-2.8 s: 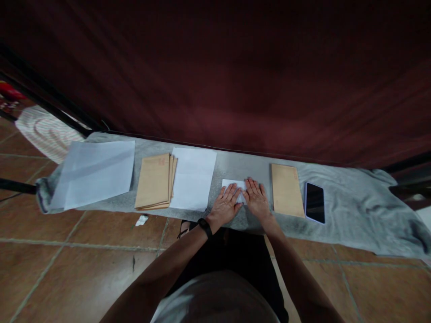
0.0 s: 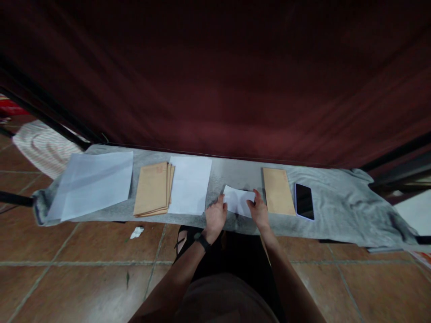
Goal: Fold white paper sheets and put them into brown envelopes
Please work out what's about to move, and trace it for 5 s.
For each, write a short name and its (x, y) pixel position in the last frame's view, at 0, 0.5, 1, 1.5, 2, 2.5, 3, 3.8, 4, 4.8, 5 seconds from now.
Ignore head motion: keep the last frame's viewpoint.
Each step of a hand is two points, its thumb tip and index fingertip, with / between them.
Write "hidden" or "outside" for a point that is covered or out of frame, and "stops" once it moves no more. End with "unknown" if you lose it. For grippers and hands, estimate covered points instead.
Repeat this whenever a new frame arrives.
left hand: (223, 204)/(223, 197) (242, 217)/(240, 202) (243, 221)/(238, 202) (238, 222)/(229, 203) (232, 227)/(226, 208) (234, 206)/(232, 192) (234, 205)/(235, 193) (233, 207)/(234, 195) (233, 207)/(234, 195) (190, 203)/(184, 189) (165, 196)/(149, 188)
right hand: (249, 201)/(252, 191) (248, 198)/(252, 186) (247, 205)/(244, 197) (247, 204)/(245, 197) (247, 205)/(245, 197) (247, 205)/(245, 197) (239, 207)/(237, 197) (246, 210)/(250, 198) (245, 211)/(249, 198) (237, 216)/(239, 203) unknown

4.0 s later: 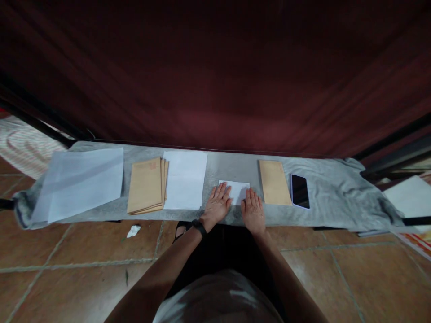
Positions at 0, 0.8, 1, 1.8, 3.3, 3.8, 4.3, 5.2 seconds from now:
brown envelope: (145, 185) (145, 185) (145, 185) hidden (189, 188) stops
left hand: (230, 200)/(231, 188) (186, 198)/(179, 184) (160, 191)/(142, 184) unknown
right hand: (243, 203)/(246, 190) (235, 209)/(236, 196) unknown

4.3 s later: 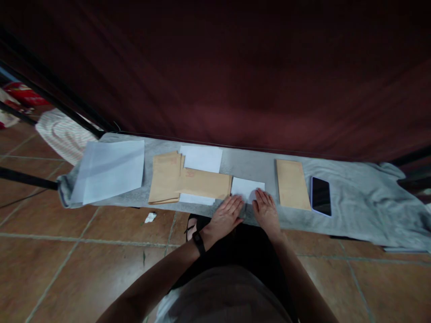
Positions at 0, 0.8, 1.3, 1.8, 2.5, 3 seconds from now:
brown envelope: (203, 183) (204, 185) (200, 184) (196, 183) (221, 205) (227, 208)
left hand: (242, 220)/(244, 202) (220, 202)/(211, 179) unknown
right hand: (255, 203)/(255, 191) (226, 192)/(222, 189) unknown

